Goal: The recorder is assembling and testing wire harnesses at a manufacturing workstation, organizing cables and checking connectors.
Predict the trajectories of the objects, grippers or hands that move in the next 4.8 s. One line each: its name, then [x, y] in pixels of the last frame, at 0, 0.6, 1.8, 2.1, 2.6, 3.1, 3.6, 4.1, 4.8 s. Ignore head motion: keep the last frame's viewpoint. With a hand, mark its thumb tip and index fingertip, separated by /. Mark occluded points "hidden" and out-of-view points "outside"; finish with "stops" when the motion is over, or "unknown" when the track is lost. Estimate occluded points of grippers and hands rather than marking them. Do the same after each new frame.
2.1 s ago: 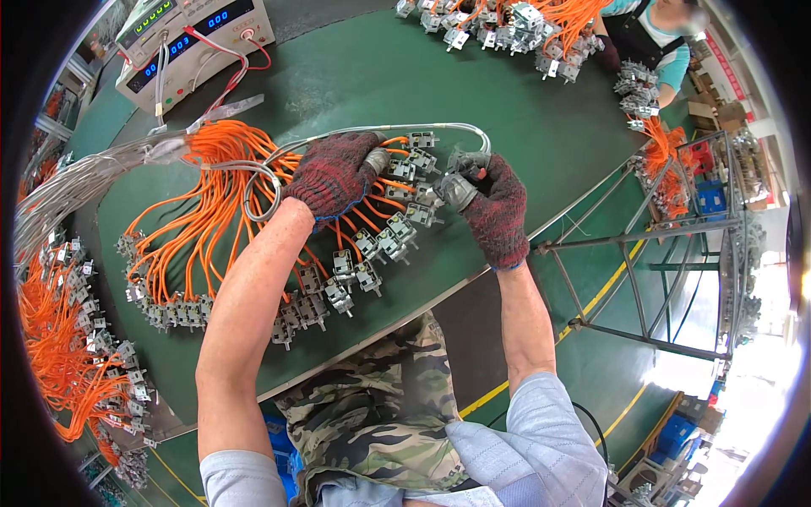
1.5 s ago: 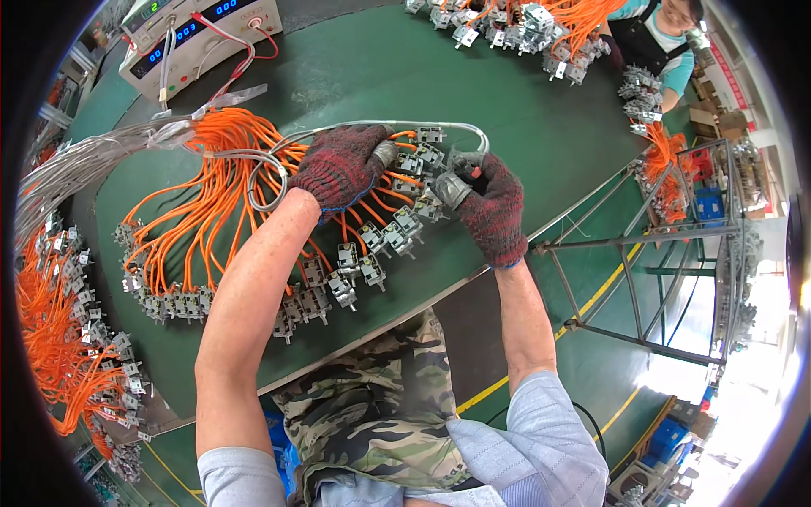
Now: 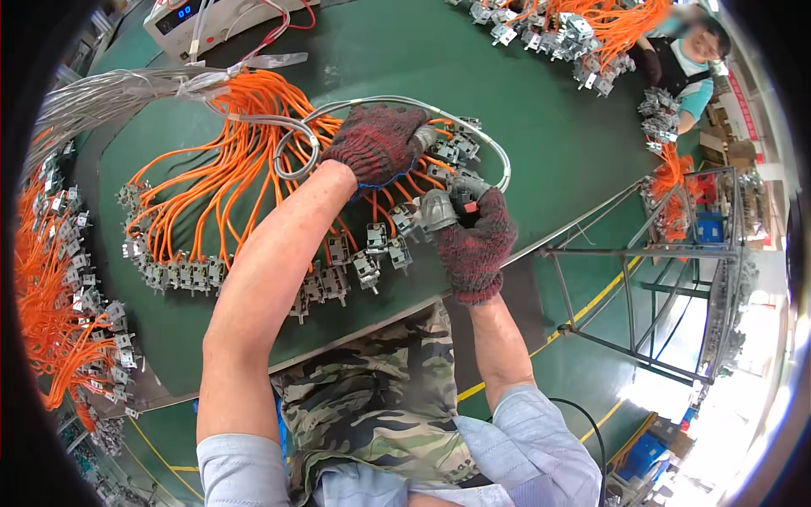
orange wire harness bundle with metal switches: [253, 158] [260, 158] [276, 166] [284, 162] [283, 159] [281, 169] [279, 178] stops
test probe with gray cable: [461, 203] [464, 241] [437, 233] [443, 250] [420, 246] [458, 192] [459, 194] [461, 207] [459, 236]
left hand: [429, 133]/[421, 117] [431, 131]/[420, 120] [192, 147]/[182, 117] [178, 168]/[164, 142] [174, 182]/[163, 157] [192, 232]/[171, 222] [166, 278]/[156, 257] stops
right hand: [436, 197]/[454, 183] [433, 233]/[457, 221] [407, 231]/[430, 215] [410, 245]/[431, 231] [390, 247]/[408, 227] [436, 204]/[448, 182] [440, 198]/[448, 184] [438, 212]/[443, 196] [437, 240]/[447, 221]

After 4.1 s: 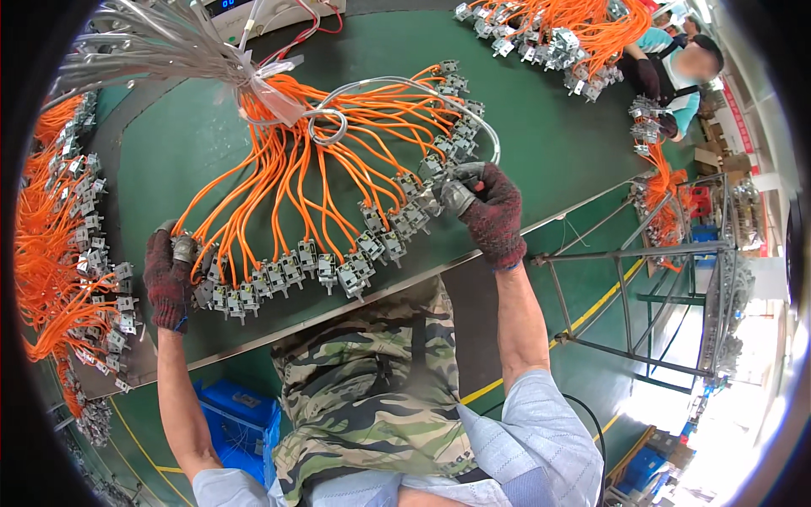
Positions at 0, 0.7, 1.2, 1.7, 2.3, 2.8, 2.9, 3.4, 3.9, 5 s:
test probe with gray cable: [466, 184] [464, 210] [454, 216] [450, 226] [445, 222] [453, 236] [460, 237] [438, 227] [417, 222] [418, 244]
right hand: [446, 187]/[451, 175] [446, 213]/[453, 197] [436, 218]/[445, 207] [426, 228]/[433, 216] [425, 223]/[434, 209] [435, 234]/[445, 221] [437, 232]/[446, 219] [415, 229]/[424, 215] [395, 227]/[400, 213] [391, 251]/[403, 230]

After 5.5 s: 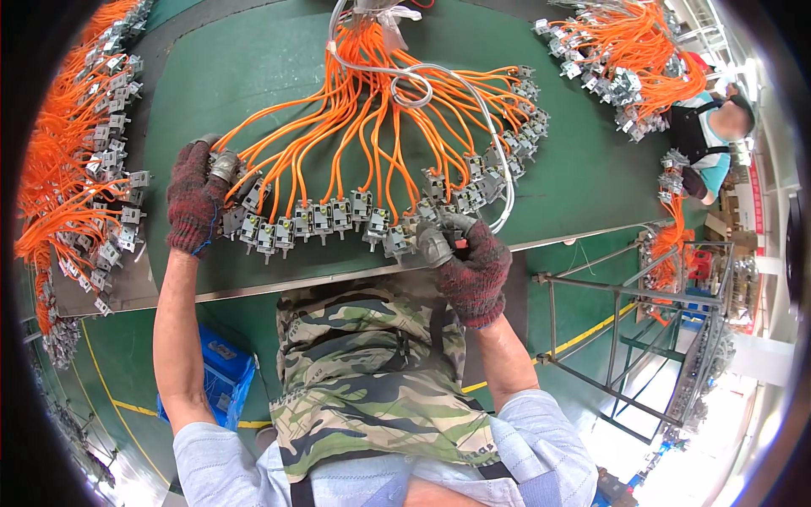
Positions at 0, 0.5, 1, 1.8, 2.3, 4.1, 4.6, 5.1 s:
orange wire harness bundle with metal switches: [367, 112] [367, 112] [369, 112] [371, 115] [366, 113] [406, 100] stops
test probe with gray cable: [452, 236] [433, 225] [436, 228] [424, 224] [421, 220] [491, 188] [477, 187] [475, 205]
left hand: [225, 158]/[215, 141] [225, 159]/[215, 141] [225, 160]/[214, 142] [227, 157]/[218, 140] [237, 217]/[212, 147] [350, 241]/[300, 176] stops
right hand: [427, 236]/[444, 221] [406, 228]/[429, 213] [411, 228]/[433, 217] [395, 225]/[416, 202] [397, 219]/[414, 199] [470, 191]/[478, 172] [456, 192]/[464, 176] [450, 206]/[456, 191]

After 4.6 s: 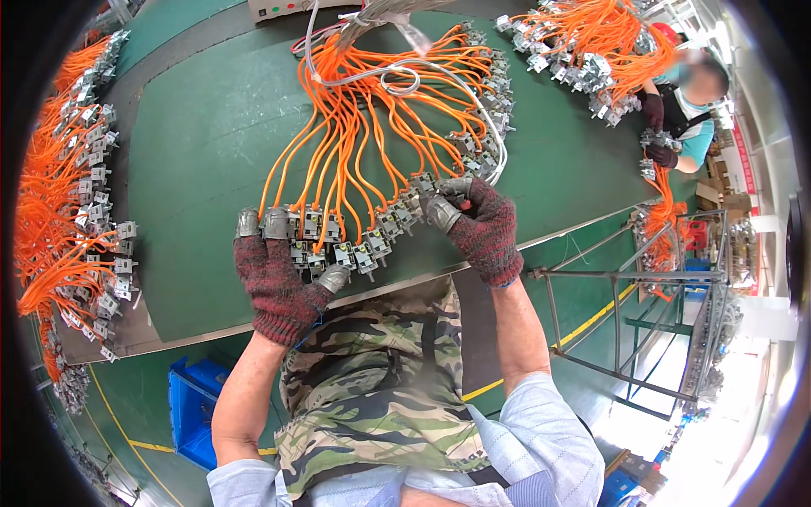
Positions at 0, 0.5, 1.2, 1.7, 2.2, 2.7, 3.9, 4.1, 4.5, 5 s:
orange wire harness bundle with metal switches: [370, 122] [372, 124] [370, 125] [369, 125] [391, 124] stops
test probe with gray cable: [454, 200] [453, 218] [434, 239] [420, 248] [453, 238] [447, 240] [440, 260] [436, 264] [409, 281] [411, 243]
right hand: [433, 207]/[440, 190] [429, 222]/[433, 206] [412, 241]/[419, 225] [397, 252]/[404, 232] [429, 241]/[437, 220] [420, 239]/[435, 215] [417, 263]/[428, 240] [412, 272]/[424, 247] [391, 291]/[398, 269] [384, 250]/[406, 224]

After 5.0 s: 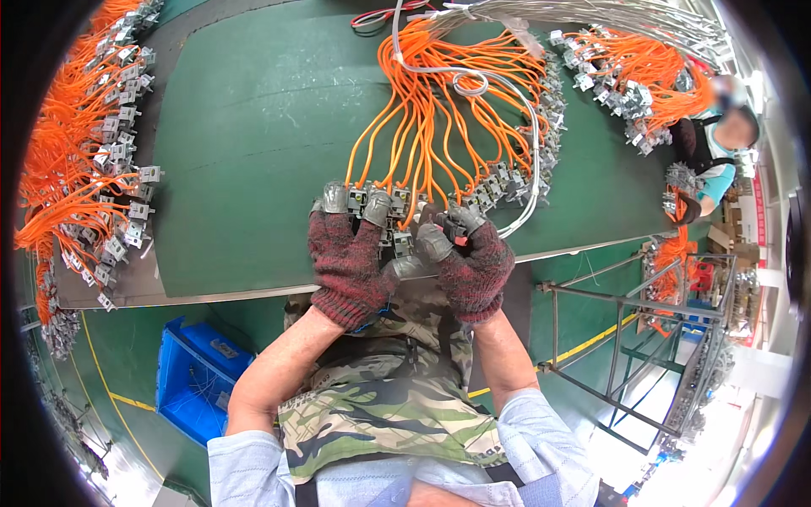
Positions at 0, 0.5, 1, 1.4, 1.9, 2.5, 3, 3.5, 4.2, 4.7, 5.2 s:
orange wire harness bundle with metal switches: [444, 117] [445, 115] [463, 114] [477, 122] [479, 122] [476, 121] [473, 123] [473, 122] [469, 120] [487, 120] [502, 125]
test probe with gray cable: [450, 232] [441, 232] [486, 219] [502, 252] [489, 250] [478, 242] [467, 241] [463, 242] [448, 234] [529, 201] [251, 277]
left hand: [406, 259]/[382, 197] [397, 259]/[380, 198] [438, 262]/[418, 198] [429, 259]/[412, 206] [407, 241]/[398, 192] [409, 240]/[403, 193] [410, 239]/[404, 193] [410, 238]/[404, 193] [402, 243]/[402, 195] [413, 231]/[411, 190] [407, 217]/[408, 184]
right hand: [422, 234]/[448, 212] [413, 235]/[433, 211] [466, 223]/[477, 208] [482, 250]/[492, 236] [468, 248]/[480, 234] [458, 238]/[471, 217] [442, 246]/[457, 221] [439, 245]/[452, 219] [423, 238]/[438, 215] [523, 187]/[527, 179] [274, 292]/[258, 280]

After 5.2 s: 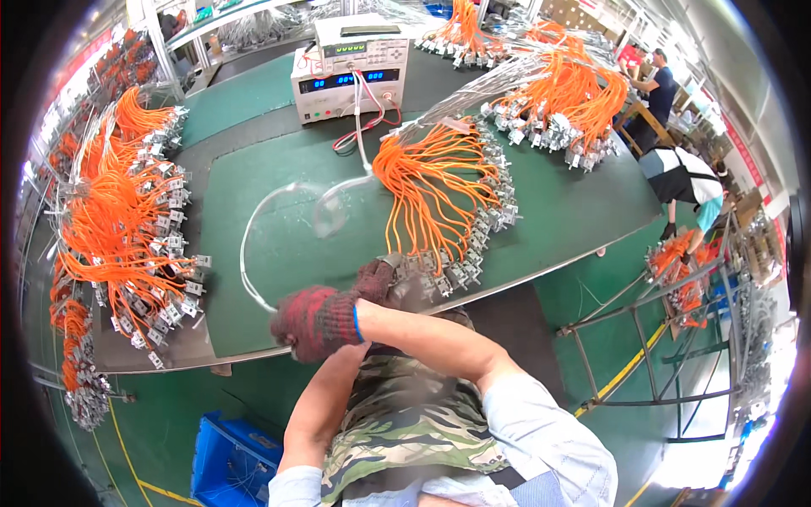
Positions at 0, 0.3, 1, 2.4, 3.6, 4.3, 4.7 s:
orange wire harness bundle with metal switches: [433, 188] [424, 185] [439, 150] [618, 155] [498, 32] stops
test probe with gray cable: [289, 323] [306, 270] [321, 286] stops
orange wire harness bundle with metal switches: [117, 273] [117, 273] [117, 273] [117, 273] [117, 273] [105, 302] [125, 296]
orange wire harness bundle with metal switches: [104, 228] [104, 228] [104, 228] [104, 228] [104, 228] [129, 202] [150, 198]
left hand: [403, 283]/[397, 257] [392, 290]/[387, 260] [407, 298]/[400, 267] [474, 270]/[466, 265] [117, 283]/[96, 300] [102, 277]/[98, 282] [123, 275]/[115, 276]
right hand: [307, 337]/[294, 330] [315, 289]/[295, 278] [389, 151]/[397, 145] [624, 117]/[630, 118] [257, 97]/[253, 77] [119, 202]/[125, 191] [153, 194]/[148, 185]

